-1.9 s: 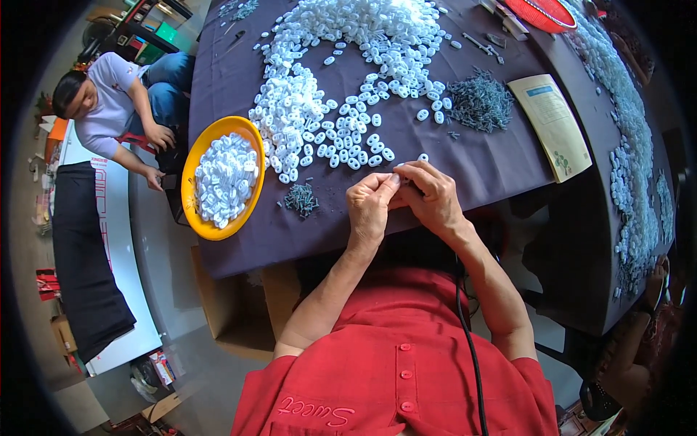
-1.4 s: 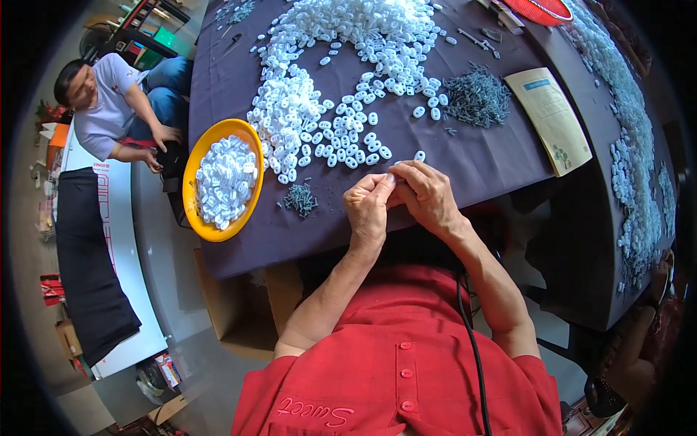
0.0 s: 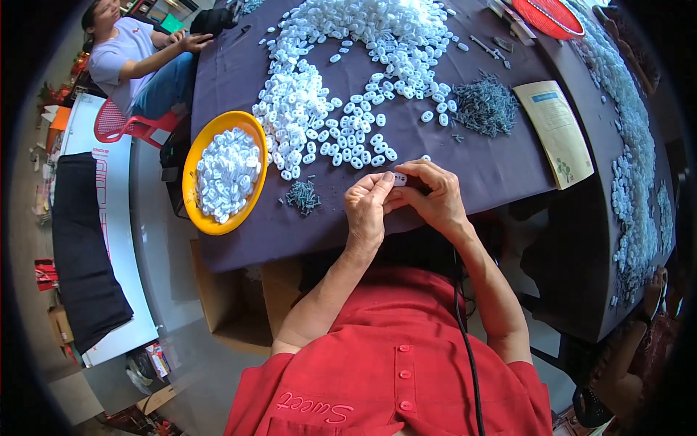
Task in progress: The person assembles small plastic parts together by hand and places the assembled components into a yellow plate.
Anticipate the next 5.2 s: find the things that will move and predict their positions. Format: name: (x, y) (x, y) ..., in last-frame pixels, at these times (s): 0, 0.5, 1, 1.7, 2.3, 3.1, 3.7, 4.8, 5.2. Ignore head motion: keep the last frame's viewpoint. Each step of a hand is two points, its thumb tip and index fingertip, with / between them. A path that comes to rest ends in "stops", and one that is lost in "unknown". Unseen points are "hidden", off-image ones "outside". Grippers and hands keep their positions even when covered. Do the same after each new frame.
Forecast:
white oval plastic part: (399, 180) (399, 180) (397, 180) (400, 182) (399, 181) (396, 181) (222, 163) hidden hidden
left hand: (388, 173)/(395, 177) (390, 177)/(397, 182) (394, 180)/(398, 187) (396, 183)/(397, 174) (393, 183)/(394, 173) (394, 181)/(396, 175) (229, 165)/(227, 157) (389, 194)/(387, 189) (382, 186)/(383, 184)
right hand: (403, 187)/(401, 169) (403, 187)/(402, 170) (406, 181)/(401, 174) (408, 181)/(404, 175) (405, 189)/(402, 175) (404, 190)/(403, 175) (410, 189)/(406, 180) (463, 148)/(465, 143) (464, 146)/(467, 144)

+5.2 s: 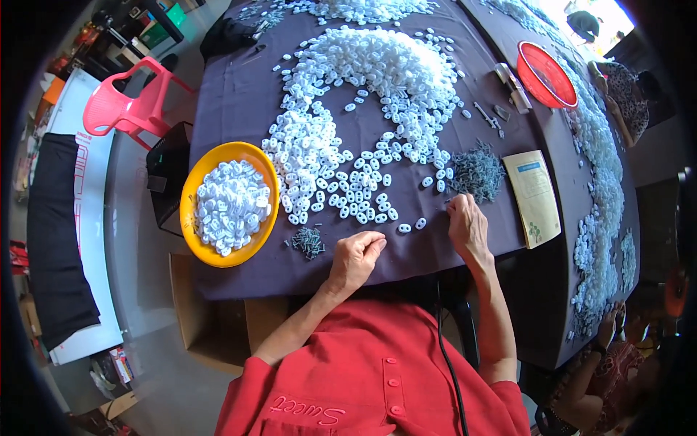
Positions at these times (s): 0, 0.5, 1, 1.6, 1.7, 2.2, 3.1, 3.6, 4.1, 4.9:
white oval plastic part: hidden hidden hidden hidden hidden (408, 214) (404, 226) stops
small dark gray pin: (448, 203) (451, 203) (452, 203) (451, 203) (451, 203) (414, 214) (405, 221) stops
left hand: (382, 239)/(382, 237) (396, 178)/(396, 174) (410, 172)/(410, 172) (422, 170)/(417, 167) (422, 176)/(417, 175) (404, 209)/(405, 213) (403, 229)/(405, 220) (393, 222)/(395, 229) (393, 223)/(396, 226) (395, 219)/(399, 222)
right hand: (454, 208)/(456, 206) (461, 213)/(462, 208) (461, 211)/(463, 207) (460, 213)/(461, 209) (459, 213)/(460, 209) (422, 213)/(420, 212) (412, 219)/(408, 217) (406, 224)/(401, 219) (405, 228)/(405, 215) (408, 227)/(408, 213)

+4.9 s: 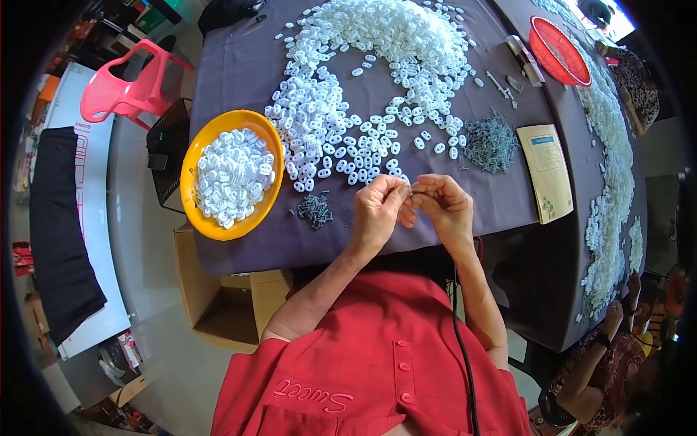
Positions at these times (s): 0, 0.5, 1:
right hand: (420, 195)/(419, 180) (411, 195)/(410, 191) (419, 182)/(419, 178)

